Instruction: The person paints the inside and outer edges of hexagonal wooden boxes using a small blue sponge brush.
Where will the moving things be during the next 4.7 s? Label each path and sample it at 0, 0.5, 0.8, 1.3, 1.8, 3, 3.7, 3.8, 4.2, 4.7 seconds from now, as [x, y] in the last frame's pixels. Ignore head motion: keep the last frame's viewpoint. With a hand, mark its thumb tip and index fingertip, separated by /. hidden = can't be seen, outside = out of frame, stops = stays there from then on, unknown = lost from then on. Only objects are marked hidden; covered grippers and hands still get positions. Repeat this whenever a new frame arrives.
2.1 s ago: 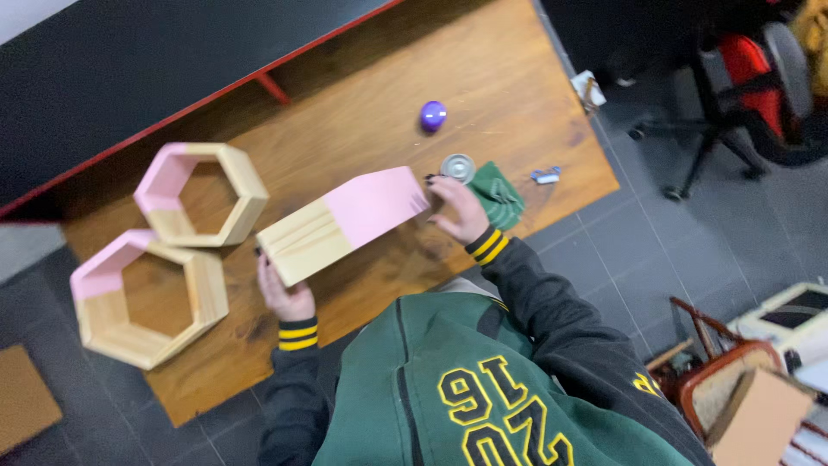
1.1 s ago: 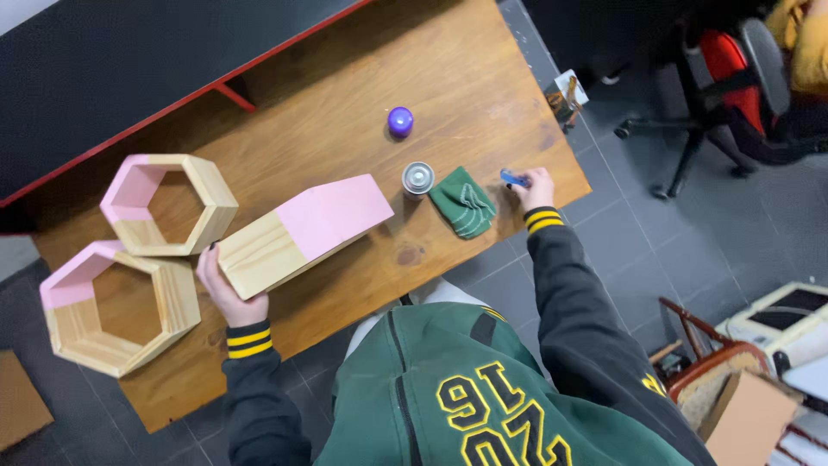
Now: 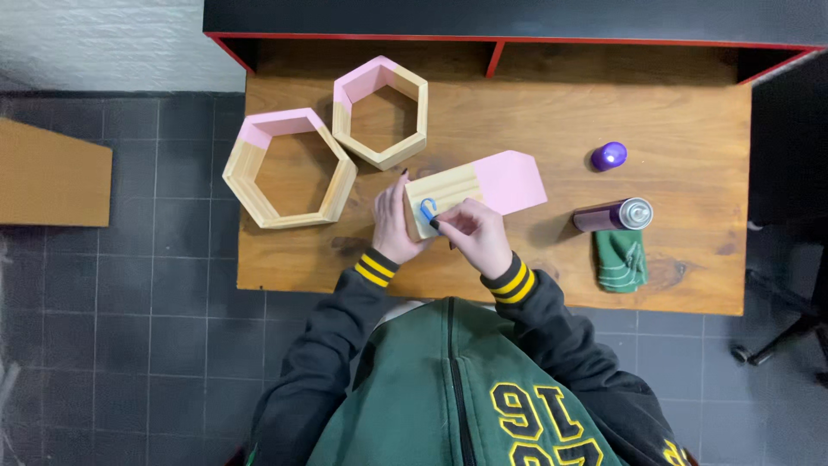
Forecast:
pink and wood hexagonal box: [475, 193] [466, 198] [459, 197] [454, 196] [456, 196] [456, 195] [462, 189] [461, 190] [465, 188] [458, 194]
small blue brush: [428, 211] [484, 175] [466, 166] [476, 150] [484, 165] [493, 207] [396, 205] [420, 187] [398, 202] [445, 205]
left hand: [433, 236]/[406, 174] [432, 239]/[408, 178] [421, 240]/[397, 182] [421, 240]/[394, 181] [423, 241]/[392, 184] stops
right hand: [436, 224]/[439, 219] [495, 191]/[495, 188] [478, 183]/[479, 179] [490, 165]/[487, 163] [497, 181]/[498, 179] [501, 218]/[498, 219] [409, 219]/[411, 215] [435, 196]/[433, 193] [412, 216]/[411, 212] [455, 218]/[458, 214]

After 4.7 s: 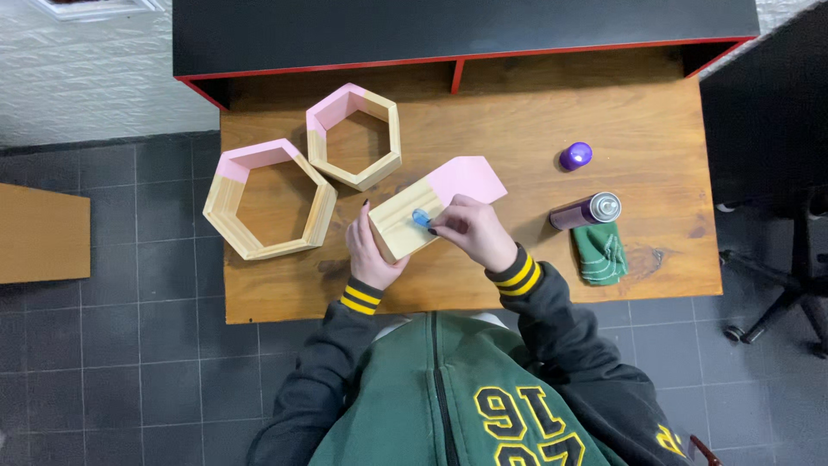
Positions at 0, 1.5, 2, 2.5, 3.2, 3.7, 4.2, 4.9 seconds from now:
pink and wood hexagonal box: [435, 207] [441, 203] [430, 211] [422, 216] [429, 212] [424, 217] [412, 219] [415, 214]
small blue brush: [422, 219] [459, 203] [489, 177] [444, 173] [417, 182] [431, 183] [456, 172] [361, 240]
left hand: [406, 250]/[366, 205] [420, 237]/[397, 193] [406, 249]/[376, 212] [401, 253]/[373, 214] [399, 255]/[371, 215] [394, 256]/[371, 213] [378, 259]/[349, 219] [373, 260]/[347, 216]
right hand: [434, 230]/[437, 226] [471, 216]/[471, 206] [499, 192]/[498, 184] [455, 185]/[452, 181] [428, 193]/[424, 192] [439, 197]/[439, 190] [465, 187]/[460, 183] [376, 253]/[372, 251]

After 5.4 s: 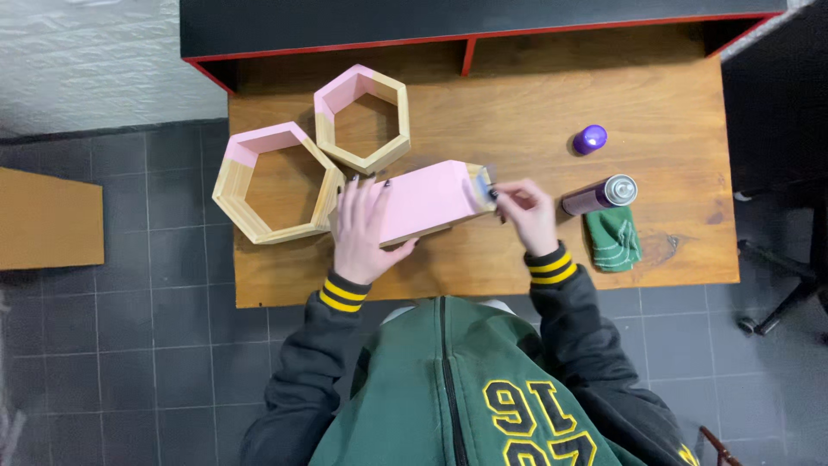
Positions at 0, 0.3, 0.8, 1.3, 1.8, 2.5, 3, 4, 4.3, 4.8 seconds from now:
pink and wood hexagonal box: [417, 203] [423, 201] [427, 202] [428, 201] [427, 203] [430, 205] [426, 208] [434, 196] [428, 202] [430, 203]
small blue brush: [486, 185] [494, 193] [482, 195] [476, 190] [471, 180] [494, 191] [500, 198] [516, 189] [507, 189] [480, 199]
left hand: [417, 240]/[389, 186] [431, 231]/[408, 175] [430, 235]/[411, 178] [431, 236]/[411, 178] [432, 236]/[412, 178] [431, 237]/[411, 180] [456, 233]/[437, 173] [397, 230]/[377, 186] [390, 232]/[368, 189] [457, 237]/[435, 178]
right hand: [494, 196]/[496, 187] [498, 202]/[501, 194] [487, 205]/[489, 197] [480, 201]/[483, 192] [476, 187]/[480, 178] [498, 198]/[500, 192] [506, 206]/[509, 198] [520, 198]/[523, 192] [510, 197]/[514, 191] [485, 210]/[488, 202]

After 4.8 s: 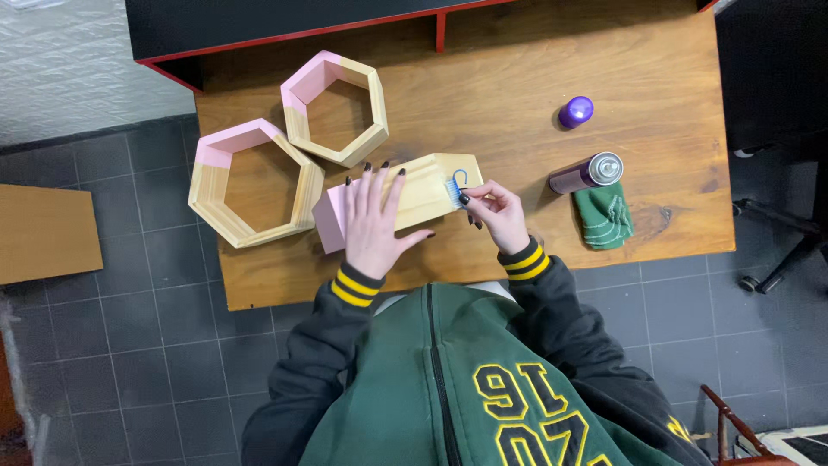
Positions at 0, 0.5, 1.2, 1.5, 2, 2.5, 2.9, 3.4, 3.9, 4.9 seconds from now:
small blue brush: [457, 189] [455, 190] [474, 174] [456, 167] [465, 158] [474, 167] [491, 182] [490, 188] [515, 185] [465, 205]
left hand: [432, 233]/[403, 174] [431, 220]/[404, 172] [432, 220]/[404, 173] [433, 220]/[406, 173] [432, 219]/[404, 171] [432, 218]/[405, 172] [434, 220]/[405, 173] [443, 220]/[407, 168] [412, 215]/[430, 171] [384, 244]/[364, 208]
right hand: [462, 201]/[465, 192] [460, 202]/[464, 192] [479, 184]/[481, 176] [464, 175]/[466, 164] [474, 165]/[475, 156] [482, 177]/[483, 169] [497, 188]/[500, 183] [493, 196]/[496, 189] [518, 194]/[523, 188] [471, 218]/[474, 211]

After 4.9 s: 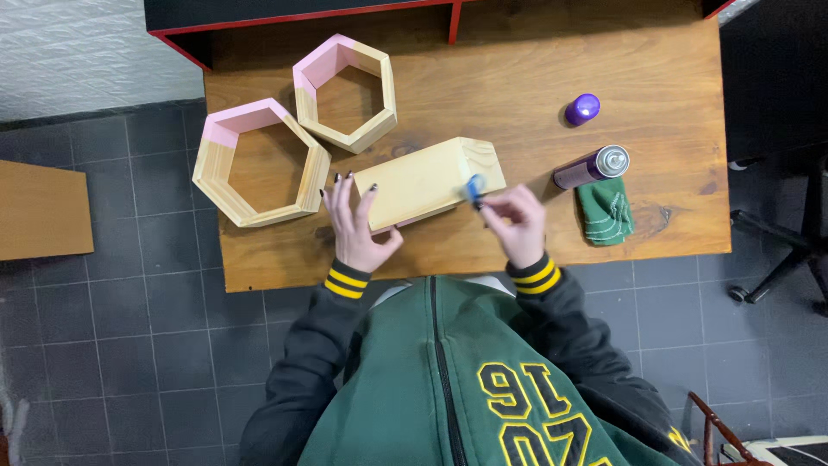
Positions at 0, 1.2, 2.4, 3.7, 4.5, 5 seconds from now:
small blue brush: [475, 190] [485, 181] [484, 159] [490, 177] [527, 180] [521, 163]
left hand: [391, 227]/[376, 188] [438, 218]/[422, 165] [465, 213]/[454, 165] [465, 210]/[454, 164] [419, 193]/[435, 154] [376, 208]/[375, 171]
right hand: [480, 204]/[484, 196] [487, 192]/[489, 179] [488, 168]/[492, 158] [496, 188]/[498, 176] [530, 188]/[534, 178] [524, 174]/[529, 162]

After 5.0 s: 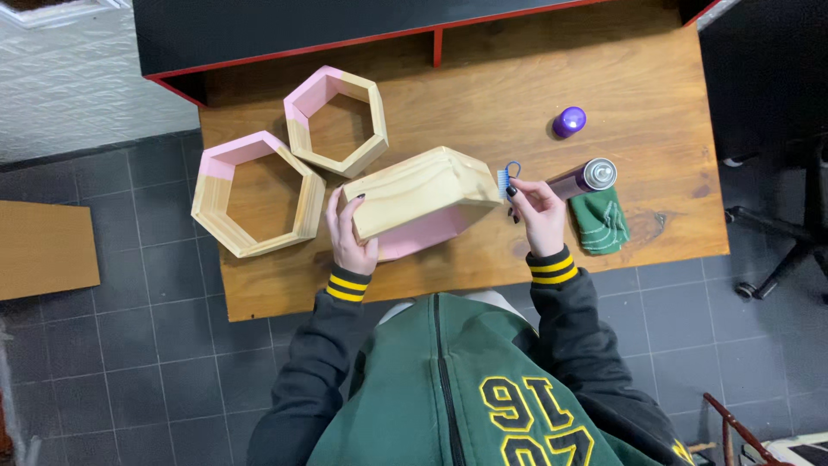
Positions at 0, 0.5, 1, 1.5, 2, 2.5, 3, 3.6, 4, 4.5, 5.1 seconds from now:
pink and wood hexagonal box: [414, 201] [420, 221] [415, 219] [411, 218] [418, 215] [419, 216] [419, 216] [420, 216] stops
small blue brush: [506, 180] [501, 186] [489, 191] [465, 186] [471, 194] [484, 201] [492, 209] [476, 196] [505, 188] [498, 185] [504, 207]
left hand: [366, 233]/[362, 198] [365, 235]/[369, 213] [378, 250]/[370, 214] [456, 248]/[445, 189] [457, 238]/[442, 184] [457, 239]/[441, 183] [456, 236]/[441, 183] [457, 236]/[443, 183] [456, 236]/[441, 182] [456, 237]/[441, 183] [474, 242]/[457, 179]
right hand: [510, 190]/[514, 178] [503, 199]/[507, 188] [493, 201]/[495, 193] [471, 194]/[473, 186] [478, 201]/[481, 192] [492, 208]/[494, 201] [498, 216]/[500, 211] [484, 202]/[487, 194] [509, 190]/[513, 186] [502, 188]/[505, 183] [507, 210]/[511, 206]

